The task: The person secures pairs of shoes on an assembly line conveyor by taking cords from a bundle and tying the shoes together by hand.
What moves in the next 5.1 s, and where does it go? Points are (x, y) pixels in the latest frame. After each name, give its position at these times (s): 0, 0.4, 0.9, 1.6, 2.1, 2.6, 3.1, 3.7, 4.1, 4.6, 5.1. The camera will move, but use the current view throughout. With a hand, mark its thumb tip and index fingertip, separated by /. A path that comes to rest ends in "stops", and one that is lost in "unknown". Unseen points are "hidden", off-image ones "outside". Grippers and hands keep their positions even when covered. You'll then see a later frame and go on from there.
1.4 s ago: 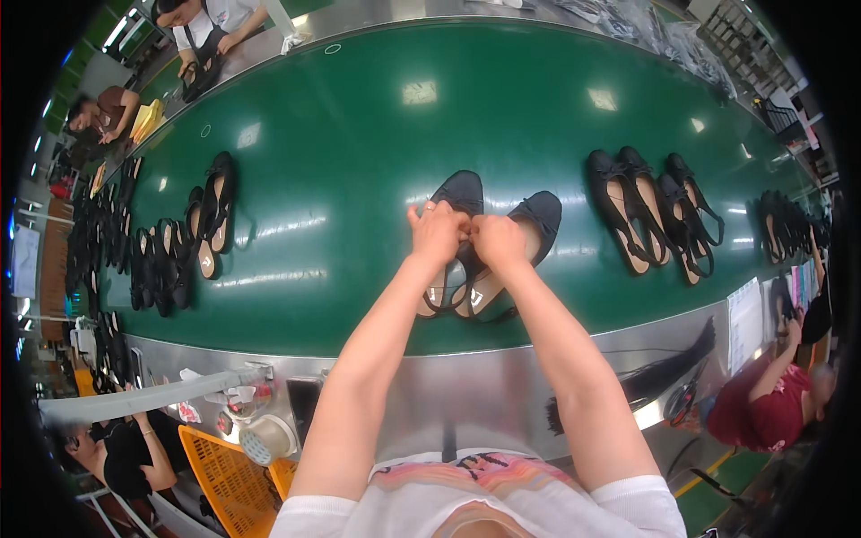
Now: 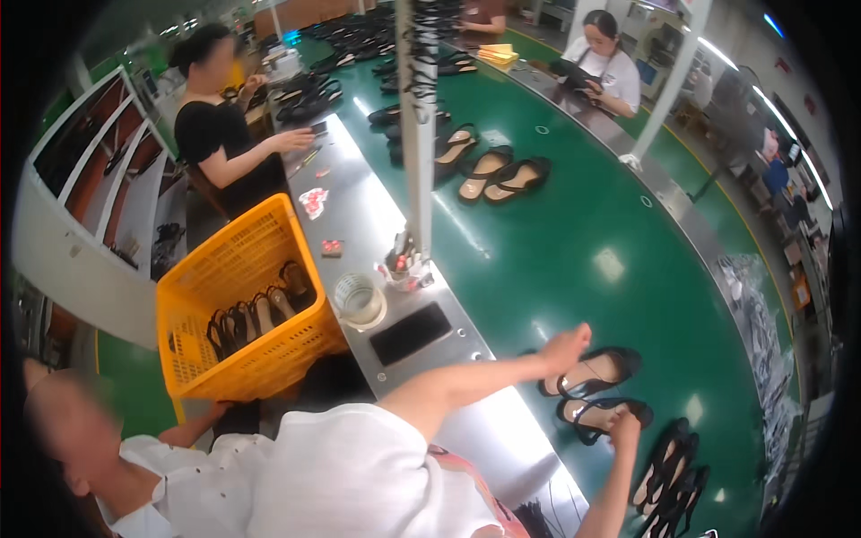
black slingback flat shoe with bow: (592, 371) (596, 379) (594, 393) (595, 378) (595, 378) (595, 378) (595, 378) (602, 382) (619, 379) (612, 375) (612, 375)
black slingback flat shoe with bow: (603, 416) (608, 421) (608, 421) (608, 421) (608, 421) (608, 421) (608, 421) (609, 420) (633, 406) (631, 395) (631, 395)
left hand: (585, 341)/(583, 336) (612, 371)/(613, 364) (629, 388)/(630, 384) (620, 382)/(624, 383) (621, 391)/(618, 399) (620, 405)/(628, 405) (621, 397)/(619, 402) (598, 405)/(609, 393) (422, 465)/(417, 465) (397, 482)/(396, 481) (409, 477)/(411, 467)
right hand: (612, 421)/(613, 420) (657, 423)/(656, 425) (649, 390)/(651, 385) (619, 387)/(618, 380) (613, 396)/(616, 394) (622, 407)/(618, 408) (618, 404)/(621, 400) (639, 406)/(642, 413) (634, 380)/(649, 379) (436, 516)/(432, 502) (437, 493)/(445, 486)

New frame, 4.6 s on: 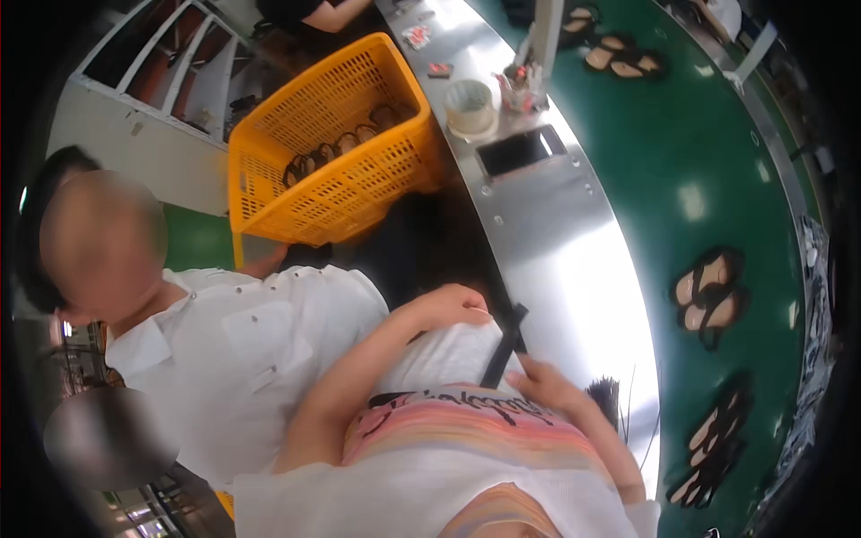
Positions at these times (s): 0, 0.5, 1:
left hand: (487, 321)/(484, 322) (491, 331)/(494, 322) (495, 342)/(493, 330)
right hand: (516, 374)/(514, 359) (524, 346)/(534, 342) (539, 522)/(511, 492)

